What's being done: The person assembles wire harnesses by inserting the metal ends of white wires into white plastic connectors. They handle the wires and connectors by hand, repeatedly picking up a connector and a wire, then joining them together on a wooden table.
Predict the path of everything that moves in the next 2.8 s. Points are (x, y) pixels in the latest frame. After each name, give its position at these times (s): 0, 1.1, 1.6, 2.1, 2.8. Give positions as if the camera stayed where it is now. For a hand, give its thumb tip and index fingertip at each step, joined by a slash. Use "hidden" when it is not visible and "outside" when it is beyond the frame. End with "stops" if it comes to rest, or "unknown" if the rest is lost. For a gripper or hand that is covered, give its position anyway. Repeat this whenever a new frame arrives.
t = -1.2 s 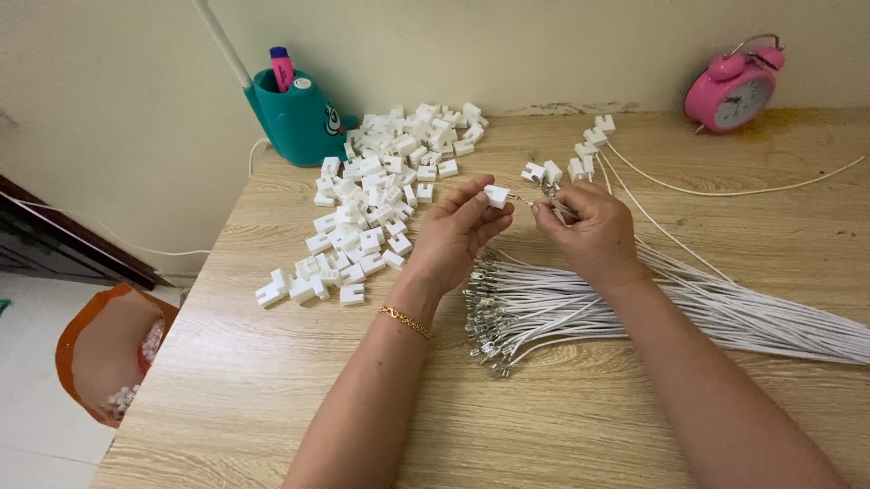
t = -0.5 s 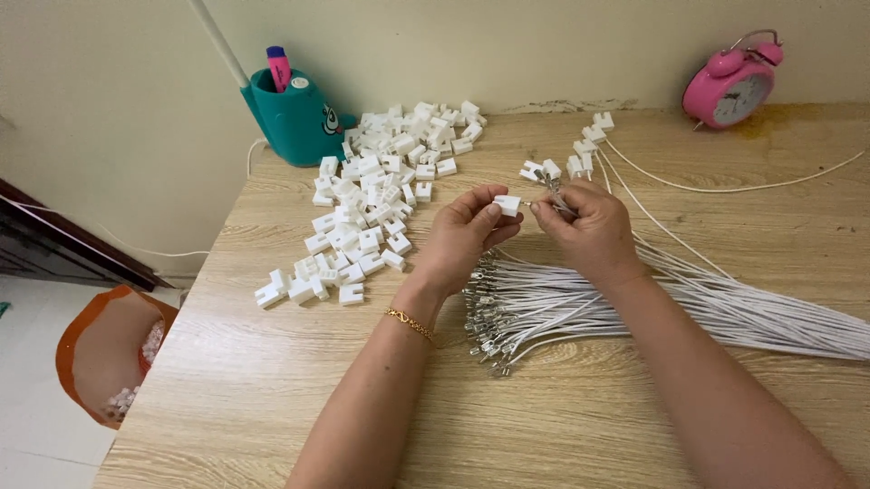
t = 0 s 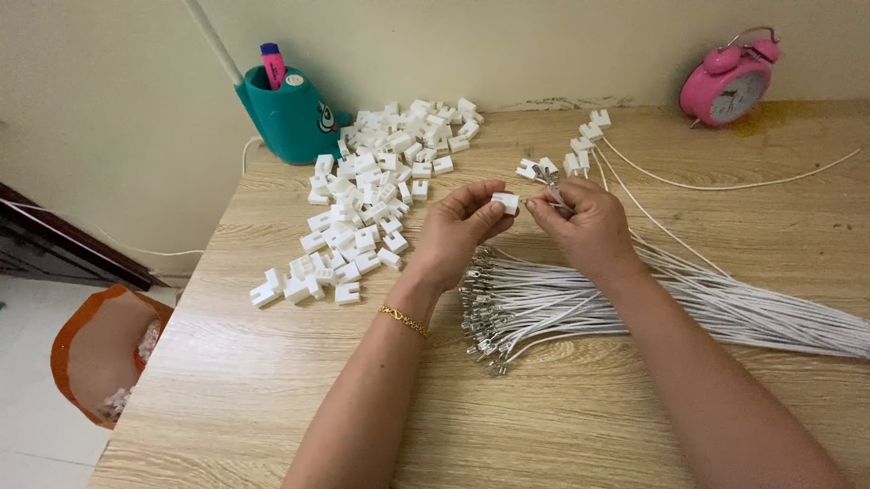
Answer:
white plastic connector: (506, 202) (511, 193) (494, 236) (494, 236) hidden
small bunch of white wires with metal ends: (556, 196) (557, 179) (540, 188) (538, 192) (535, 208)
left hand: (500, 206)/(501, 187) (501, 204)/(493, 176) (506, 187)/(496, 158) (497, 191)/(499, 177) (503, 192)/(505, 188)
right hand: (533, 204)/(539, 208) (537, 192)/(543, 208) (527, 195)/(528, 202) (525, 205)/(520, 210) (519, 210)/(522, 213)

